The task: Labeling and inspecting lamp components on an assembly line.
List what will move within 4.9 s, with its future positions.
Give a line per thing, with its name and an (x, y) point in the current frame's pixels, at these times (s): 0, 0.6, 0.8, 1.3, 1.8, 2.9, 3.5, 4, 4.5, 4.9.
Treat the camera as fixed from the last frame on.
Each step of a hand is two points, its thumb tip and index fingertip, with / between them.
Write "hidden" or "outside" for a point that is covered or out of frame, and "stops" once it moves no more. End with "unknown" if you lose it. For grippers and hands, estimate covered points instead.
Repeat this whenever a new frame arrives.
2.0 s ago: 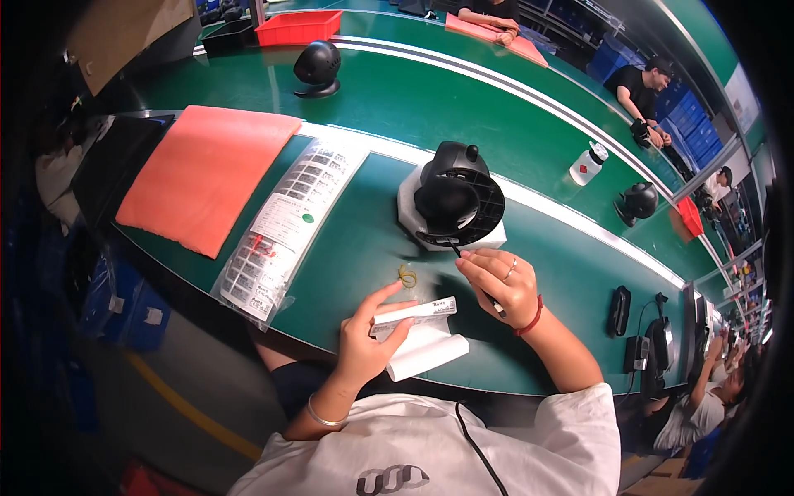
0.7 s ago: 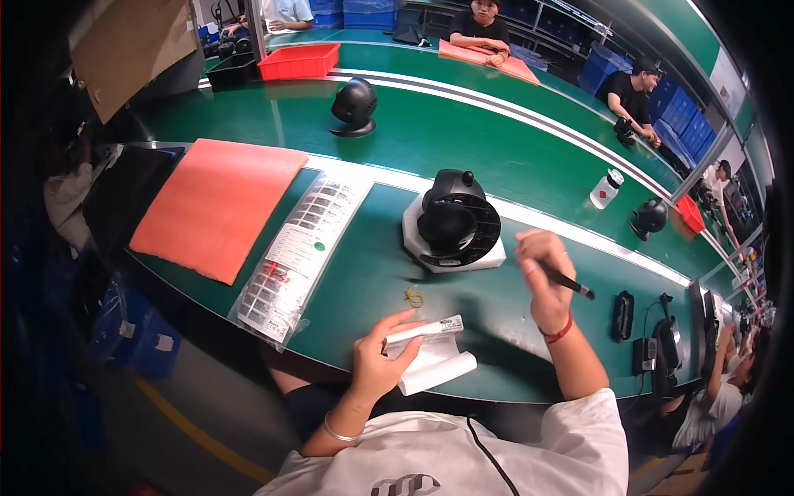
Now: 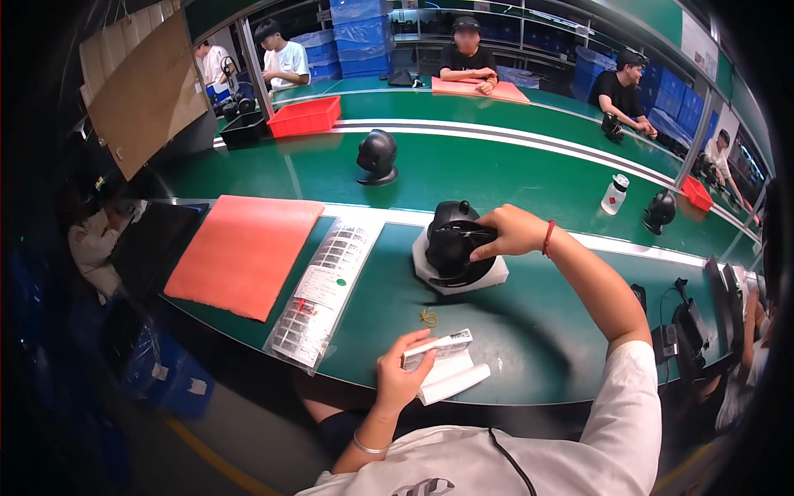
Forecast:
black round lamp with base: (457, 243) (528, 188) (547, 180) (545, 183) (595, 212) stops
black round lamp with base: (377, 157) (377, 157) (377, 157) (377, 157) (377, 157) (377, 157) (377, 157) (377, 157) (500, 171) (446, 214)
white foam ring holder: (457, 262) (457, 262) (457, 262) (457, 262) (478, 234) (449, 280) stops
black tweezers: (478, 231) (524, 185) (530, 197) hidden hidden (475, 264) hidden hidden hidden hidden
right hand: (475, 260)/(481, 241) (521, 202)/(535, 202) (537, 204)/(546, 202) (532, 214)/(549, 215) (507, 219)/(511, 216) (462, 277)/(476, 275) (473, 213)/(467, 195) (487, 204)/(481, 188) (506, 208)/(511, 204) (514, 215)/(522, 204)

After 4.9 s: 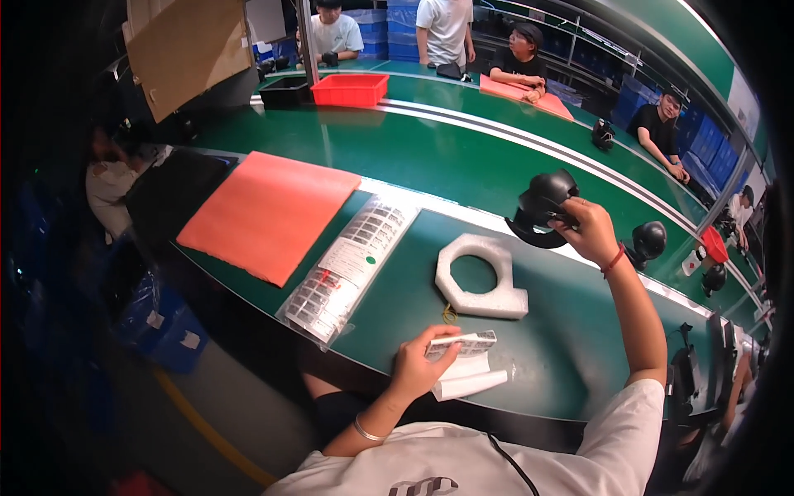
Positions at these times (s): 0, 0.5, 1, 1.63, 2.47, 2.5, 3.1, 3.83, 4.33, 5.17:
black round lamp with base: (545, 208) (482, 263) (485, 264) (497, 263) stops
black tweezers: hidden hidden hidden (532, 334) (516, 340) (518, 341) (574, 328) (530, 339) (529, 347) (504, 343)
label strip with curled white backing: (465, 362) (468, 363) (483, 360) (476, 359) (467, 355) (467, 356) (459, 356) (460, 355) (463, 359) (465, 364)
left hand: (459, 346)/(454, 331) (460, 347)/(456, 332) (476, 343)/(454, 306) (468, 340)/(460, 316) (455, 332)/(451, 337) (458, 333)/(453, 335) (457, 339)/(445, 321) (455, 337)/(443, 317) (458, 347)/(446, 321) unknown
right hand: (555, 226)/(564, 216) (505, 275)/(517, 261) (509, 278)/(515, 261) (504, 332)/(519, 310) (497, 329)/(502, 328) (499, 329)/(503, 328) (561, 312)/(540, 314) (509, 338)/(502, 322) (518, 341)/(508, 324) (499, 337)/(494, 314)

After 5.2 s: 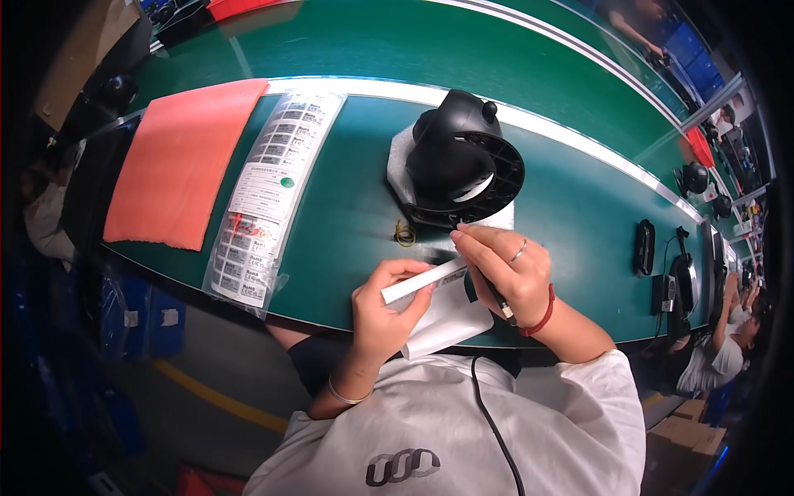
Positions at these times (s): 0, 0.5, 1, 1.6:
black tweezers: (485, 274) (496, 247) (489, 268) (480, 254)
right hand: (477, 264)/(465, 235) (474, 241)/(471, 227) (469, 246)/(462, 234) (464, 249)/(465, 230)

